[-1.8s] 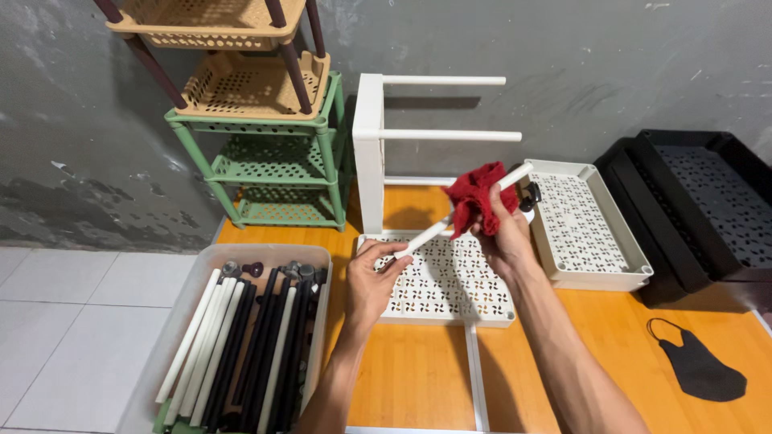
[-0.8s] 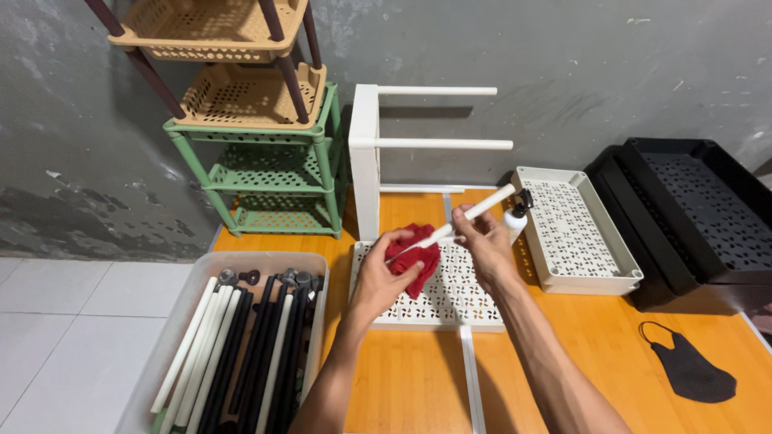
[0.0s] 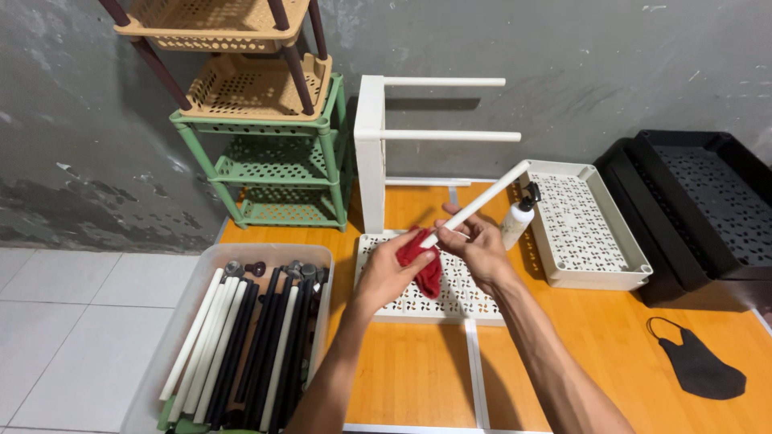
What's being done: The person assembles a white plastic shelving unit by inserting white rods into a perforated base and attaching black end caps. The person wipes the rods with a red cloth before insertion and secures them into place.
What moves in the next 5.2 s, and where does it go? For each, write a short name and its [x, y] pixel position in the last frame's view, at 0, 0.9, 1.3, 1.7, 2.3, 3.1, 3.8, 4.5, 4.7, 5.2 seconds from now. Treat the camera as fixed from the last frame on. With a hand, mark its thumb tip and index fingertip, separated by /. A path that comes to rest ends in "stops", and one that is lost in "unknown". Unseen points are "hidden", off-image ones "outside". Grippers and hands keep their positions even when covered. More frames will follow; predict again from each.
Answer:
white plastic rod: [468, 211] [411, 205] [409, 202] [414, 210] [423, 226] [409, 219] [390, 202] [446, 173] [469, 160] [501, 152]
red cloth: [421, 260] [421, 228] [431, 216] [430, 214] [422, 200] [404, 196] [402, 201] [427, 237] [436, 234] [417, 243]
left hand: [434, 254]/[424, 227] [385, 223]/[422, 216] [422, 219]/[435, 217] [423, 208]/[432, 203] [419, 194]/[424, 192] [394, 193]/[407, 192] [391, 202]/[404, 199] [436, 243]/[428, 218] [443, 241]/[433, 220] [402, 230]/[403, 231]
right hand: [441, 232]/[446, 208] [429, 244]/[436, 232] [443, 256]/[438, 229] [446, 252]/[443, 246] [447, 260]/[434, 263] [457, 262]/[446, 259] [451, 250]/[435, 259] [428, 196]/[444, 180] [443, 188]/[448, 172] [494, 157]/[499, 127]

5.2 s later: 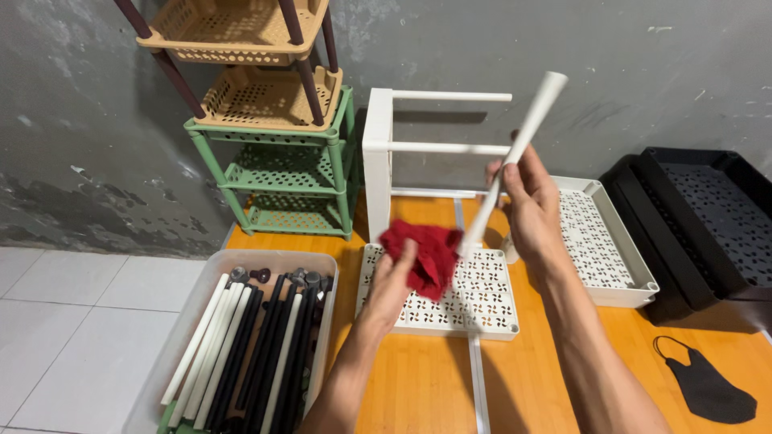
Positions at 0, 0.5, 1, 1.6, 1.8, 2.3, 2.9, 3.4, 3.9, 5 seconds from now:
white plastic rod: [509, 166] [426, 215] [443, 215] [437, 265] [425, 264] [421, 260] [441, 257] [432, 226] [392, 203] [364, 199]
red cloth: [423, 254] [411, 210] [410, 226] [453, 261] [519, 225] [572, 254] [580, 253] stops
left hand: [409, 241]/[410, 241] [395, 211]/[408, 196] [412, 220]/[385, 198] [423, 227]/[447, 224] [417, 230]/[432, 224] [407, 228]/[423, 217] [449, 238]/[453, 232] [413, 289]/[411, 270] [363, 254]/[362, 238] [371, 261]/[367, 247]
right hand: [502, 171]/[507, 141] [438, 241]/[444, 229] [450, 243]/[455, 229] [448, 258]/[457, 238] [529, 231]/[531, 220] [577, 251]/[590, 244] [458, 229]/[457, 206] [437, 229]/[435, 198] [384, 226]/[384, 216] [367, 233]/[368, 227]

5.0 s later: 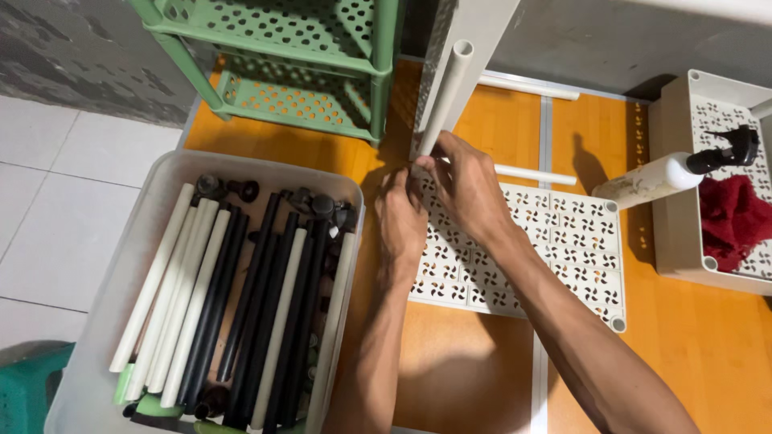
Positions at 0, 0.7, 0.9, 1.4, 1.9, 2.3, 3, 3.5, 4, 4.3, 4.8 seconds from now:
white plastic rod: [442, 106] [436, 115] [434, 112] [433, 120] [436, 119] [434, 126] [428, 124] [418, 130] stops
left hand: [413, 193]/[409, 171] [418, 189]/[414, 179] [413, 187]/[410, 178] [414, 188]/[411, 177] [415, 187]/[411, 178] [415, 195]/[411, 182] [416, 189]/[409, 169] [411, 217]/[405, 199] [375, 243]/[375, 233] [270, 276]/[268, 267] [252, 319]/[238, 316]
right hand: [422, 160]/[424, 147] [418, 171]/[421, 155] [414, 169]/[420, 158] [412, 174]/[420, 163] [417, 172]/[420, 159] [411, 174]/[415, 152] [435, 182]/[438, 160] [510, 226]/[498, 219] [489, 241]/[480, 230] [340, 266]/[332, 254] [271, 262]/[301, 251]

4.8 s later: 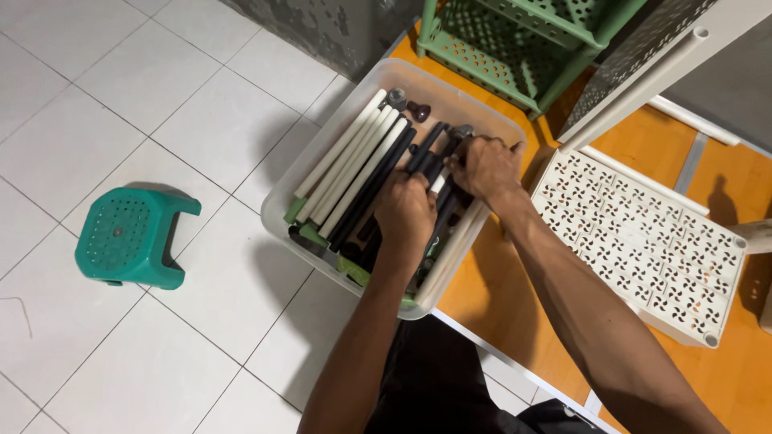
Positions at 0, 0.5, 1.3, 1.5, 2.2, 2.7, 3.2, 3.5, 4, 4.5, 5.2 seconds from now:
white plastic rod: [416, 219] [435, 198] [663, 145] [720, 141] [738, 154] [731, 163] [750, 166] [768, 180] [768, 163] [747, 159] [744, 151]
white spray bottle with black nozzle: [755, 236] [755, 236] [755, 236] [755, 236] [755, 236] outside outside outside outside outside outside
left hand: [433, 195]/[425, 188] [459, 189]/[443, 187] [613, 157]/[614, 149] [665, 109]/[669, 102] [696, 109]/[682, 107] [697, 116]/[683, 113] [733, 140]/[717, 135] [730, 144]/[713, 140] [715, 133]/[702, 134] [695, 120]/[678, 127] [693, 109]/[677, 123]
right hand: [448, 165]/[471, 166] [486, 133]/[493, 142] outside outside outside outside outside outside outside outside outside

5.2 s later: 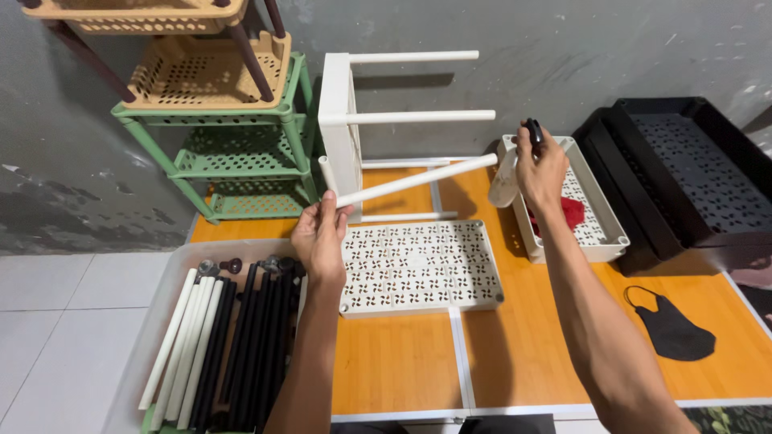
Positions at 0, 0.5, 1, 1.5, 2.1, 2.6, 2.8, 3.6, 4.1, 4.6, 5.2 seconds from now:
white plastic rod: [410, 182] [411, 185] [412, 184] [420, 175] [417, 175] [471, 173] [486, 167] [453, 144] [452, 100] [464, 113] [466, 108]
red cloth: [566, 213] [566, 213] [566, 213] [566, 213] [566, 213] [566, 213] [566, 213] [541, 207] [480, 184] [428, 189] [440, 181]
white spray bottle with black nozzle: [513, 169] [482, 171] [482, 178] [489, 177] stops
left hand: [328, 196]/[333, 204] [332, 195]/[339, 205] [331, 197]/[339, 203] [328, 193]/[334, 200] [322, 195]/[328, 202] [376, 207]/[382, 213] [417, 245]/[421, 225] [423, 231]/[429, 219] [430, 207]/[420, 185] [421, 209]/[413, 193] [430, 222]/[422, 212]
right hand: [522, 131]/[525, 126] [493, 145]/[496, 143] [494, 155]/[499, 155] [498, 173]/[513, 150] [454, 199]/[465, 172] [455, 191]/[451, 165] [472, 193]/[460, 174] [545, 207]/[552, 197] [511, 166]/[482, 172] [425, 185]/[420, 178] [438, 179]/[434, 165]

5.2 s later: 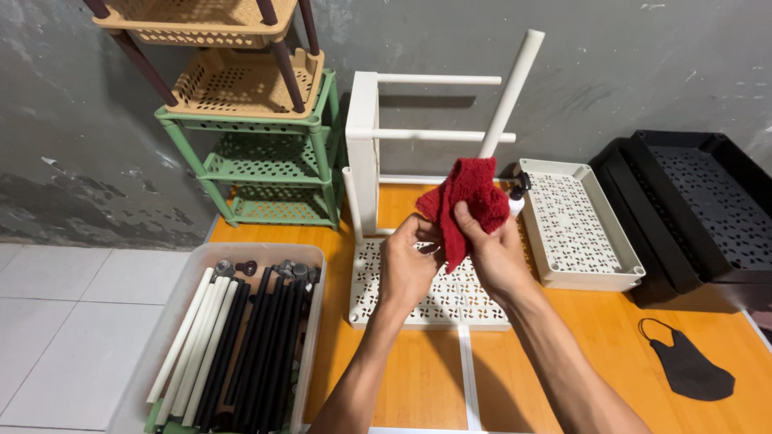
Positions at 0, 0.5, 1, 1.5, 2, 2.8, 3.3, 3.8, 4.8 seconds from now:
white plastic rod: [491, 140] [491, 155] [480, 173] [466, 195] [475, 195] [415, 187] [396, 184] [382, 176] [400, 168]
red cloth: [464, 206] [472, 195] [489, 167] [504, 150] [516, 146] [435, 247] [436, 234] [442, 246] [460, 216]
left hand: [449, 244]/[442, 233] [442, 243]/[446, 230] [434, 253]/[430, 246] [427, 267]/[425, 260] [424, 275]/[428, 274] [415, 172]/[416, 145] [388, 162]/[377, 158] [361, 161]/[364, 132] [400, 204]/[400, 188]
right hand: [462, 204]/[457, 190] [469, 188]/[456, 184] [491, 164]/[479, 157] [505, 145]/[489, 137] [521, 138]/[505, 129] [431, 241]/[429, 223] [429, 232]/[440, 215] [436, 226]/[431, 227] [465, 210]/[463, 185]

